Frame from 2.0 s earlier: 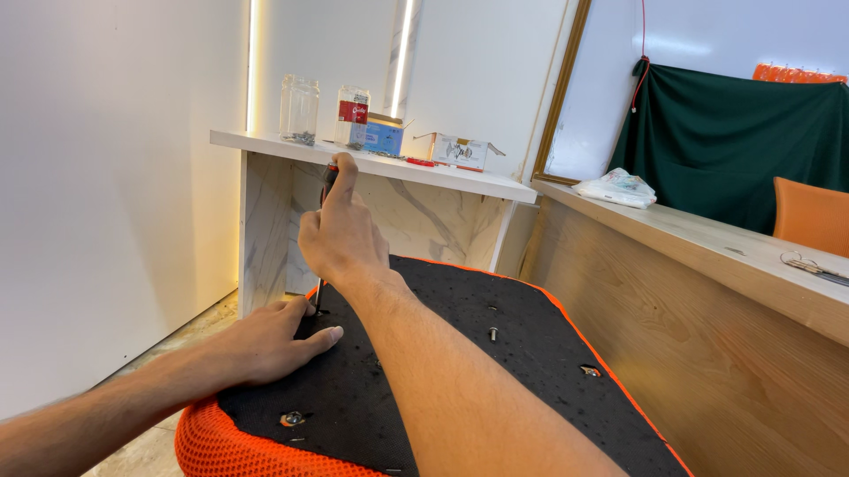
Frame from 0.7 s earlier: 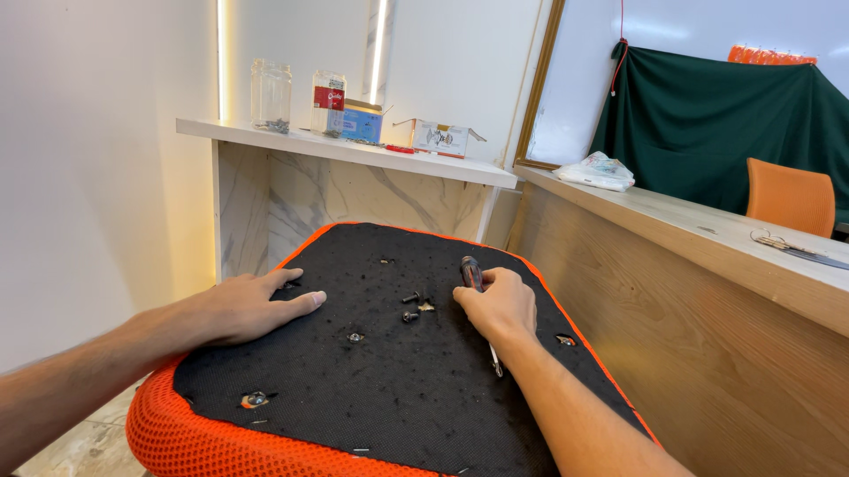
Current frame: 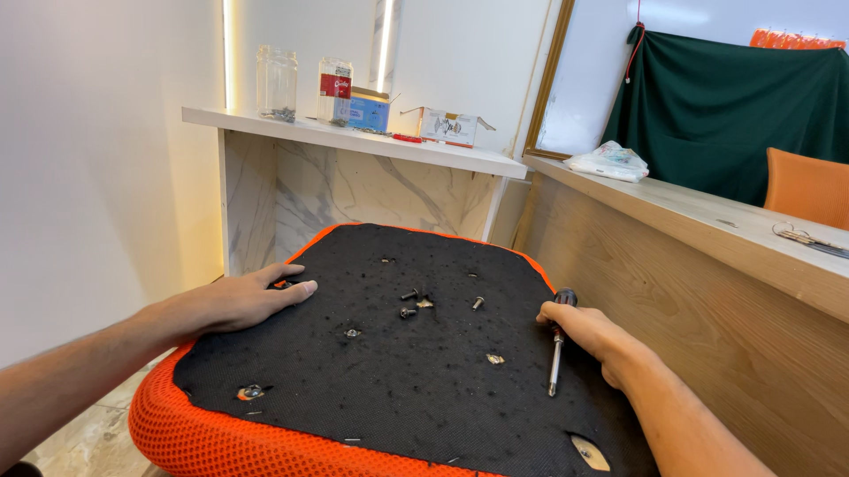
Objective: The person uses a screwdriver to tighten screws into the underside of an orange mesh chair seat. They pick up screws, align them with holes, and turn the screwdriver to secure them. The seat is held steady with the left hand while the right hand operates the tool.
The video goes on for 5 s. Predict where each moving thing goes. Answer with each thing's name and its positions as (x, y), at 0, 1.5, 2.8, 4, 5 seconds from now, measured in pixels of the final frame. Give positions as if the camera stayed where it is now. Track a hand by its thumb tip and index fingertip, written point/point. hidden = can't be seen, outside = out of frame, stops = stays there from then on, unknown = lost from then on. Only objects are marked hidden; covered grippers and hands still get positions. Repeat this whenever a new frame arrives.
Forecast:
red and black screwdriver: (558, 337) (575, 332) (572, 334) (521, 349) (539, 339)
orange mesh chair seat with black underside: (391, 347) (375, 349) (371, 354) (375, 351) (362, 361)
dark screw with washer: (407, 313) hidden (419, 299) (262, 315) (470, 398)
left hand: (310, 287)/(297, 270) (410, 334)/(404, 301) (424, 308)/(429, 306) (279, 325)/(257, 323) (501, 429)/(495, 408)
right hand: (541, 317)/(547, 333) (598, 275)/(570, 293) (600, 286)/(572, 305) (540, 310)/(533, 338) (574, 304)/(553, 335)

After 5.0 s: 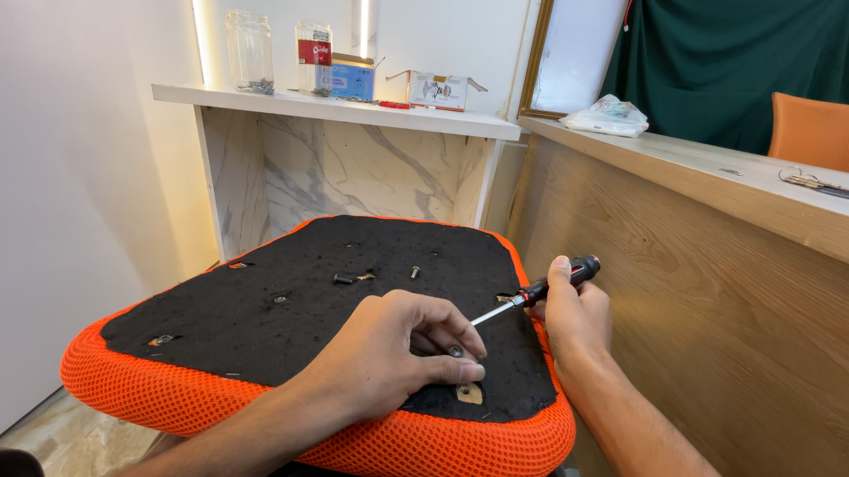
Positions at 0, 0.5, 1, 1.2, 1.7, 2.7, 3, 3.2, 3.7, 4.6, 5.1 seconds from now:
red and black screwdriver: (528, 295) (521, 284) (520, 281) (520, 279) (526, 272) (527, 271) (527, 270) (526, 270) (527, 271) (523, 273) (578, 257)
dark screw with washer: (454, 352) (456, 349) (469, 365) (480, 371) (474, 372) (477, 372) (485, 374) (489, 377) (492, 382) (461, 372) (467, 375)
left hand: (475, 376)/(471, 358) (476, 368)/(454, 352) (483, 390)/(471, 370) (489, 392)/(476, 373) (484, 387)/(478, 372) (485, 394)/(473, 373) (490, 394)/(480, 374) (497, 399)/(489, 382) (494, 401)/(493, 380) (462, 388)/(463, 372) (466, 389)/(468, 376)
right hand: (562, 258)/(543, 291) (554, 245)/(537, 276) (552, 240)/(539, 266) (550, 238)/(538, 266) (552, 233)/(546, 253) (554, 235)/(549, 253) (554, 233)/(549, 253) (553, 236)/(549, 255) (554, 235)/(546, 255) (551, 235)/(545, 257) (620, 192)/(592, 200)

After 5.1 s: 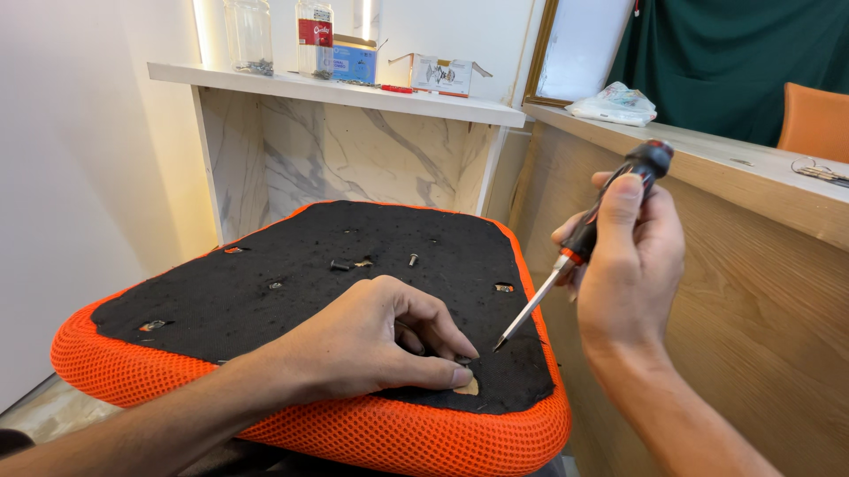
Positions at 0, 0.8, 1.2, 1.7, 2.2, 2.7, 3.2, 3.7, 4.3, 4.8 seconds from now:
red and black screwdriver: (581, 242) (516, 229) (506, 232) (482, 223) (474, 227) (483, 223) (517, 241) (514, 214) (503, 213) (501, 213)
dark screw with washer: (463, 363) (464, 361) (461, 359) (464, 360) (465, 370) (472, 365) (487, 358) (471, 340) (474, 344) (470, 353)
left hand: (461, 377)/(464, 364) (467, 377)/(458, 363) (470, 372)/(458, 368) (470, 374)/(460, 373) (477, 404)/(459, 375) (489, 459)/(473, 367) (477, 372)/(475, 354) (481, 351)/(478, 344) (477, 357)/(480, 345) (475, 371)/(475, 360)
right hand: (628, 173)/(598, 183) (507, 164)/(555, 120) (510, 165)/(515, 153) (464, 185)/(497, 86) (446, 211)/(459, 84) (455, 221)/(480, 95) (507, 204)/(530, 120) (501, 182)/(548, 76) (474, 188)/(514, 73) (474, 185)/(523, 64)

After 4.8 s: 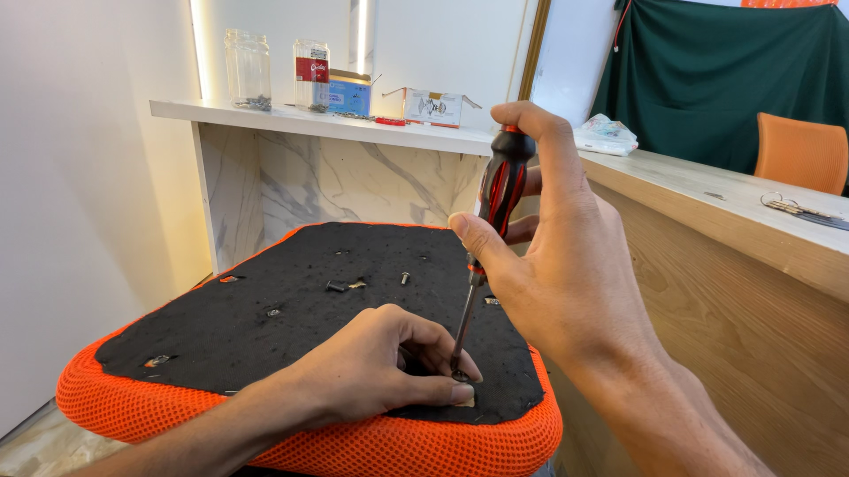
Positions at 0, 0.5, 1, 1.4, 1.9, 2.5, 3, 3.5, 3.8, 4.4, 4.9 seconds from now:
orange mesh chair seat with black underside: (330, 326) (329, 321) (327, 319) (326, 316) stops
left hand: (464, 397)/(465, 386) (463, 392)/(459, 384) (469, 401)/(473, 385) (466, 403)/(467, 389) (467, 402)/(465, 387) (465, 395)/(458, 385) (464, 400)/(465, 378) (419, 342)/(419, 297) (420, 343)/(421, 309) stops
right hand: (460, 223)/(501, 118) (439, 227)/(470, 115) (466, 220)/(495, 106) (454, 228)/(475, 113) (458, 214)/(479, 113) (462, 244)/(491, 143) (468, 240)/(502, 138) (467, 236)/(508, 129) (471, 249)/(508, 141) (459, 222)/(490, 119) (452, 221)/(472, 116)

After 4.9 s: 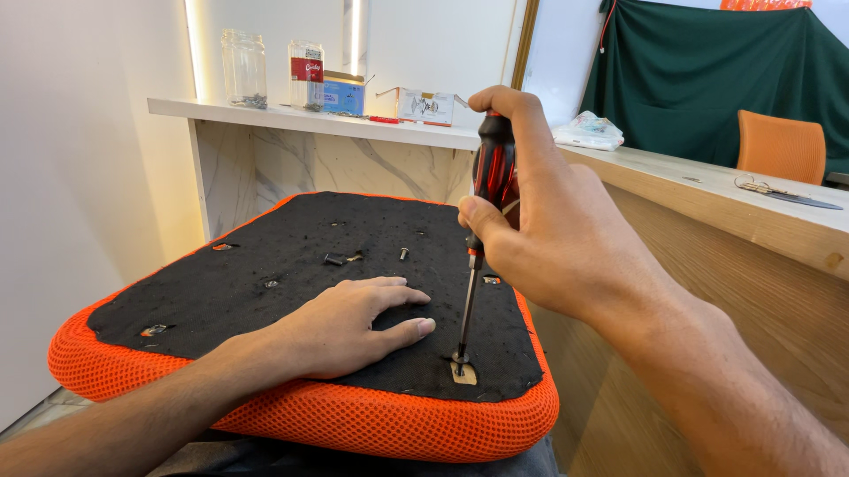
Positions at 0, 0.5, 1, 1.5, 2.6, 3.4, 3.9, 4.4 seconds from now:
red and black screwdriver: (479, 233) (480, 231) (463, 232) (452, 229) (453, 229) (462, 228) (466, 231) (470, 231)
right hand: (459, 197)/(478, 93) (460, 211)/(490, 115) (433, 211)/(459, 116) (422, 197)/(427, 101) (418, 208)/(440, 102) (433, 205)/(457, 99) (440, 189)/(457, 96) (442, 191)/(462, 86)

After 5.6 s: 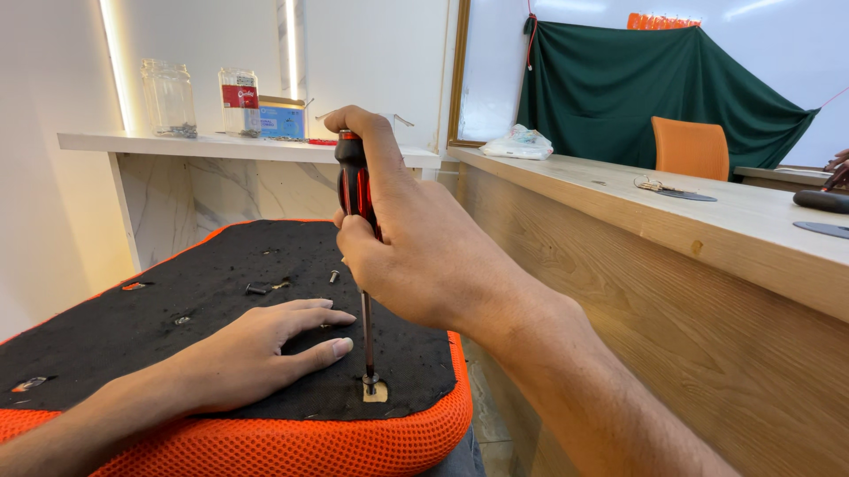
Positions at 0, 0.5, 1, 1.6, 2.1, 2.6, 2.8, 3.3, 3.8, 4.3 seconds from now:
red and black screwdriver: (361, 254) (364, 257) (376, 258) stops
right hand: (345, 225)/(340, 119) (333, 228)/(349, 137) (350, 222)/(366, 130) (338, 235)/(365, 139) (362, 239)/(389, 136) (356, 240)/(379, 146) (345, 232)/(365, 130) (350, 242)/(371, 135) (348, 228)/(398, 145) (354, 227)/(367, 132)

